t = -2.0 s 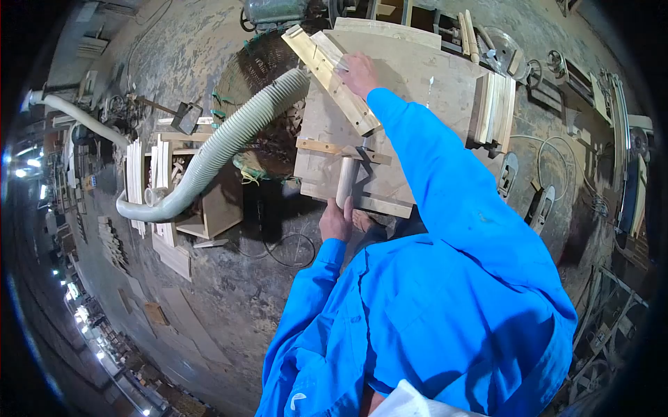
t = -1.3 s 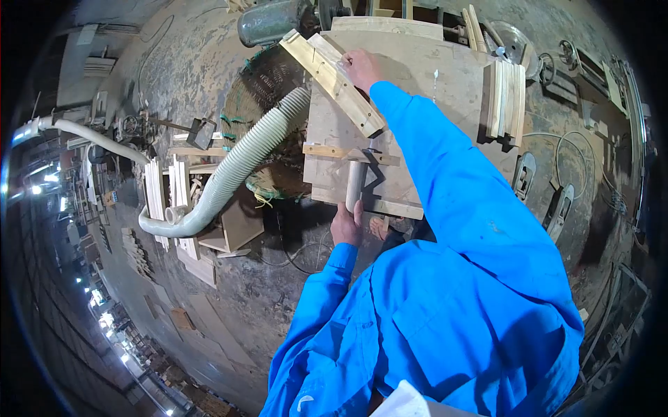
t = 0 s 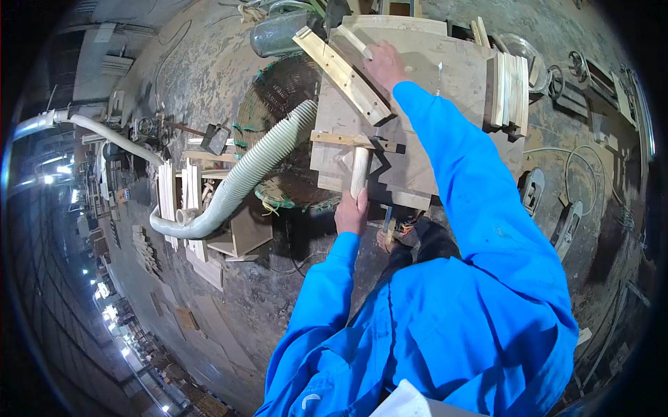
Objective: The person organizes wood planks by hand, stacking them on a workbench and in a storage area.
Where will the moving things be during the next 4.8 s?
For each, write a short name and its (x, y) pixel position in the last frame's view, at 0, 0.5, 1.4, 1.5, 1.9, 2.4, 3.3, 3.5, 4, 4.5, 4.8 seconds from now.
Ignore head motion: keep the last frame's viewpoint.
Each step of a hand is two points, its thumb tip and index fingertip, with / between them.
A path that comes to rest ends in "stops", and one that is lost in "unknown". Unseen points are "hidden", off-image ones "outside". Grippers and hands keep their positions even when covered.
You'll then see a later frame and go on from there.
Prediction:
sliding wooden saw table with handle and angled fence: (407, 113) (400, 137) (404, 98) (405, 93) (408, 93) (401, 124) (403, 113) (403, 100) (406, 89) (402, 115) (398, 128)
short pale wood plank: (357, 44) (339, 72) (337, 42) (338, 38) (343, 38) (344, 64) (332, 52) (334, 42) (338, 34) (341, 58) (331, 62)
left hand: (364, 190)/(353, 193) (360, 216)/(350, 216) (364, 183)/(354, 189) (365, 178)/(356, 185) (366, 175)/(356, 182) (361, 204)/(351, 207) (362, 203)/(353, 205) (363, 188)/(354, 193) (365, 174)/(355, 181) (363, 198)/(353, 201) (360, 212)/(351, 215)
right hand: (363, 58)/(369, 53) (351, 82)/(355, 82) (346, 47)/(349, 48) (347, 43)/(350, 44) (347, 46)/(353, 44) (350, 77)/(355, 71) (341, 56)/(342, 57) (340, 46)/(342, 45) (341, 39)/(345, 37) (352, 62)/(359, 58) (339, 67)/(346, 68)

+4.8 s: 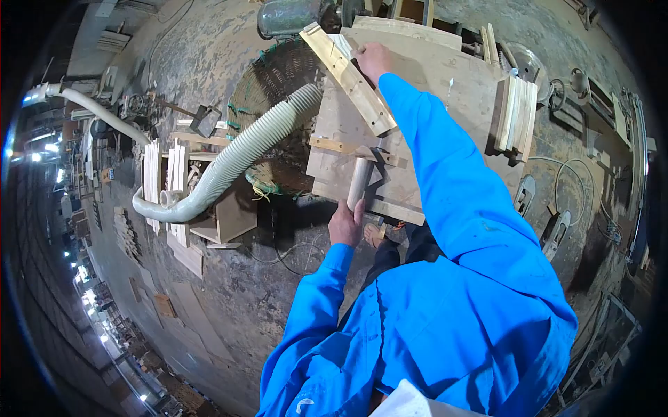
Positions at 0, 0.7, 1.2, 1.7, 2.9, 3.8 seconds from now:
sliding wooden saw table with handle and angled fence: (411, 119) (413, 105) (417, 82) (417, 90) (388, 178) (388, 178)
short pale wood plank: (343, 47) (340, 31) (349, 18) (360, 37) hidden hidden
left hand: (361, 202)/(350, 205) (365, 192)/(352, 197) (370, 165)/(357, 175) (367, 177)/(353, 182) (304, 284)/(310, 281) (250, 263)/(260, 265)
right hand: (351, 52)/(358, 55) (346, 36)/(352, 39) (352, 20)/(356, 21) (359, 38)/(370, 39) (318, 272)/(319, 256) (315, 275)/(323, 256)

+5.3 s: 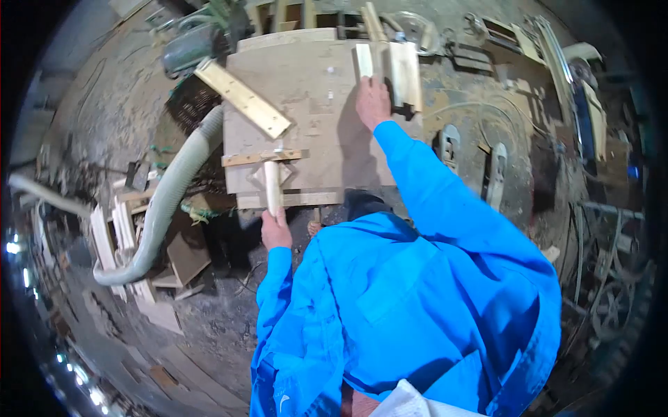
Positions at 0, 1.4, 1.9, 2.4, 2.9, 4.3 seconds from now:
sliding wooden saw table with handle and angled fence: (311, 115) (297, 103) (300, 70) (300, 62) (298, 91) (299, 60)
short pale wood plank: (365, 65) (237, 66) (240, 45) (242, 39) (246, 59) (241, 37)
left hand: (279, 207)/(274, 214) (281, 184)/(273, 199) (277, 155)/(270, 170) (277, 146)/(269, 160) (277, 173)/(269, 181) (276, 142)/(269, 158)
right hand: (363, 92)/(367, 83) (243, 77)/(246, 74) (245, 55)/(248, 53) (248, 50)/(254, 45) (256, 63)/(262, 60) (244, 44)/(249, 42)

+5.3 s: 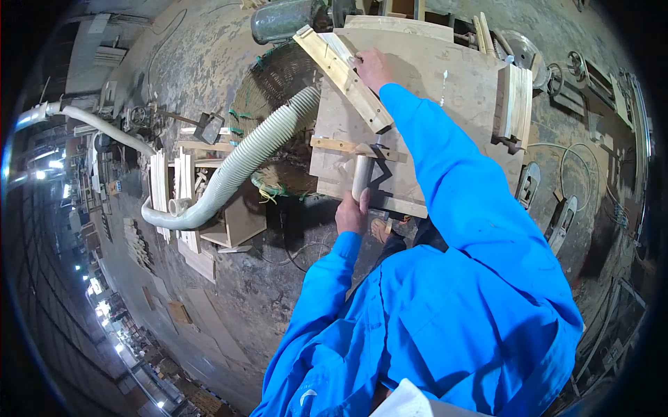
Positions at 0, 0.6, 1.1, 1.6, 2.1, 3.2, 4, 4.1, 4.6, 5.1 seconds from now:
sliding wooden saw table with handle and angled fence: (407, 117) (409, 101) (413, 83) (411, 94) (406, 120) (406, 120) (416, 116) (417, 116) (416, 119) (420, 121)
short pale wood plank: (340, 49) (338, 32) (346, 20) (355, 48) (298, 229) hidden hidden hidden hidden hidden
short pale wood plank: hidden hidden hidden hidden hidden hidden hidden hidden (523, 129) (505, 115)
left hand: (367, 191)/(355, 198) (369, 173)/(357, 183) (373, 152)/(360, 163) (373, 166)/(360, 174) (299, 226)/(312, 217) (275, 263)/(279, 263) (351, 240)/(346, 237) (359, 235)/(355, 234) (353, 232)/(348, 236) (351, 233)/(347, 240)
right hand: (354, 59)/(356, 60) (349, 40)/(353, 42) (349, 28)/(356, 28) (363, 58)/(368, 56) (318, 239)/(313, 227) (320, 256)/(321, 241) (363, 223)/(356, 209) (397, 201)/(395, 184) (485, 160)/(503, 146) (474, 148)/(481, 139)

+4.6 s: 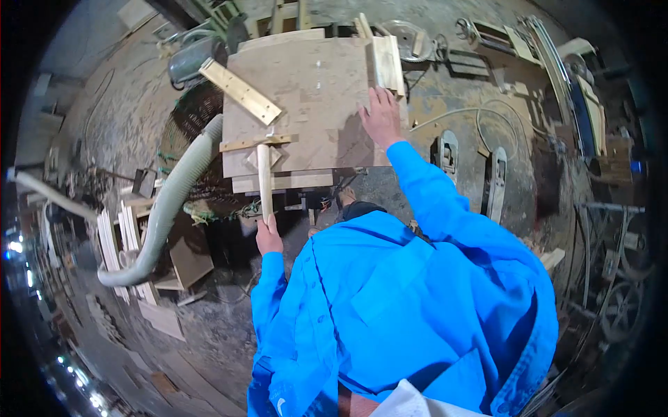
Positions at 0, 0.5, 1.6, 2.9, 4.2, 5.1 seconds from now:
sliding wooden saw table with handle and angled fence: (303, 104) (307, 105) (297, 111) (295, 84) (297, 105) (296, 83)
short pale wood plank: (382, 67) (364, 64) (245, 80) (242, 46) (233, 66) (239, 45)
left hand: (270, 215)/(269, 224) (269, 217)/(269, 228) (272, 183)/(264, 195) (269, 145)/(261, 157) (272, 177)/(264, 187) (270, 144)/(262, 158)
right hand: (360, 105)/(371, 88) (350, 102)/(354, 94) (257, 88)/(261, 87) (248, 55)/(252, 57) (247, 74)/(249, 74) (247, 54)/(249, 54)

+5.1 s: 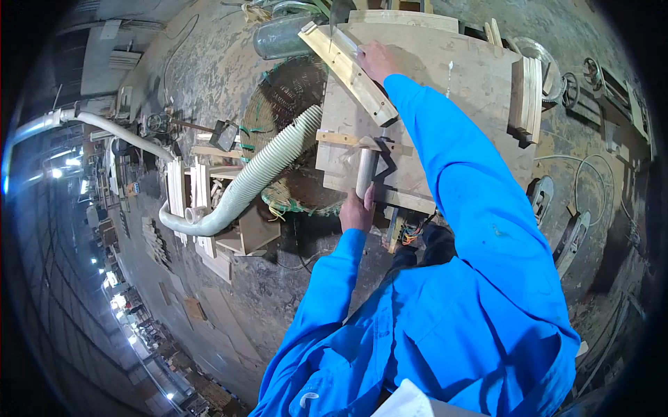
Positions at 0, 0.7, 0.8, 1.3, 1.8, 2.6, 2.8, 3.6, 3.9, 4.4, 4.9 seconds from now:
sliding wooden saw table with handle and angled fence: (415, 111) (412, 127) (412, 131) (410, 138) (414, 119) (413, 117) (412, 127) (408, 135) (410, 119) (415, 106) (412, 124)
short pale wood plank: (348, 44) (352, 62) (355, 71) (336, 67) (340, 49) (351, 43) (348, 62) (331, 59) (334, 45) (341, 34) (344, 61)
left hand: (372, 188)/(360, 196) (369, 204)/(356, 207) (368, 208)/(355, 212) (365, 218)/(355, 222) (369, 200)/(358, 206) (371, 196)/(358, 202) (369, 205)/(357, 210) (366, 218)/(356, 222) (369, 204)/(358, 208) (371, 186)/(360, 193) (368, 208)/(356, 207)
right hand: (357, 55)/(359, 53) (367, 74)/(372, 72) (368, 82)/(372, 84) (352, 74)/(352, 75) (353, 58)/(353, 59) (358, 57)/(362, 50) (356, 69)/(363, 63) (339, 63)/(344, 64) (343, 50)/(345, 52) (345, 40)/(346, 39) (345, 65)/(353, 60)

